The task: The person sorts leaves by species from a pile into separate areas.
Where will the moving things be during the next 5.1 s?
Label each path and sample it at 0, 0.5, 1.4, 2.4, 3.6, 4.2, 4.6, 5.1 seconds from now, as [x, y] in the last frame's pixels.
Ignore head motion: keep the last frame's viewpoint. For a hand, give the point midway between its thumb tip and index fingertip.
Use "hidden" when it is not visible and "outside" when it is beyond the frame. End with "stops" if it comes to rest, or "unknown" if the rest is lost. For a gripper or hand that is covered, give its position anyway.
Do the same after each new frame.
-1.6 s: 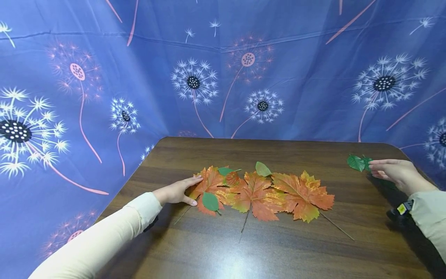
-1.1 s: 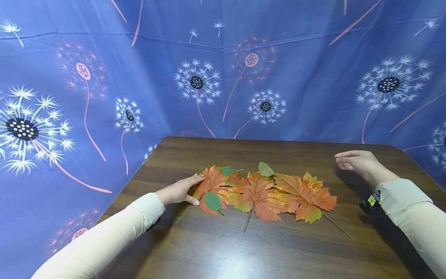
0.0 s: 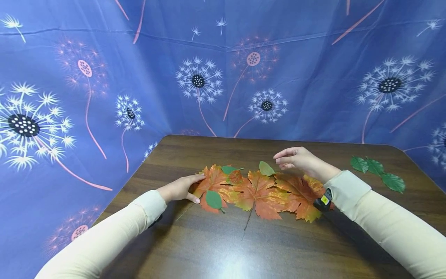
matte green oval leaf: [214, 199] [214, 199] [214, 199] [212, 200] [215, 189] [238, 173] [258, 161] [281, 155]
right hand: [280, 160] [253, 167] [223, 187] [218, 201] [222, 189] [248, 172] [266, 160] [291, 154]

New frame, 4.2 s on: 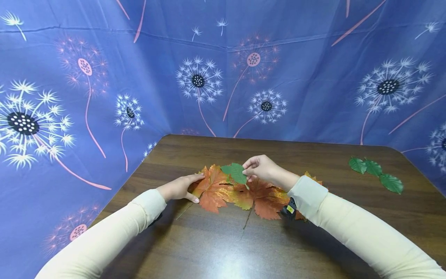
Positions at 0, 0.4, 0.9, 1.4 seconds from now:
matte green oval leaf: [238, 173] [257, 161] [280, 156] [297, 156]
right hand: [247, 172] [266, 160] [290, 155] [306, 155]

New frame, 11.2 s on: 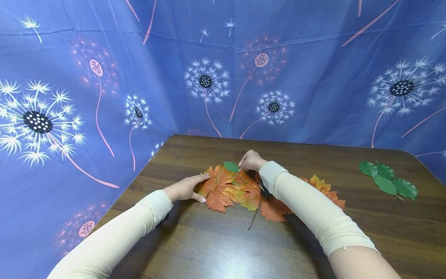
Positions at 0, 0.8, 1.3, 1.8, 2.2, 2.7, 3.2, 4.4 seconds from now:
small glossy green leaf: [231, 167] [234, 165] [240, 161] [245, 155] [251, 152] [261, 147] [278, 148] [312, 154]
right hand: [243, 171] [246, 170] [251, 163] [258, 160] [263, 160] [274, 155] [288, 159] [325, 162]

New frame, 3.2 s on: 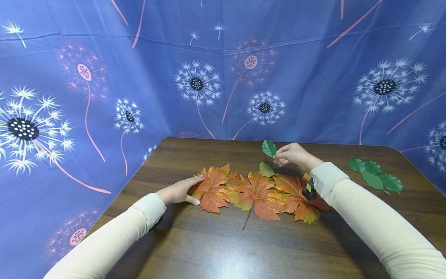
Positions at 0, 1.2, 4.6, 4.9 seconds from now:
small glossy green leaf: [269, 148] [303, 153] [355, 175] [355, 175]
right hand: [279, 158] [315, 160] unknown

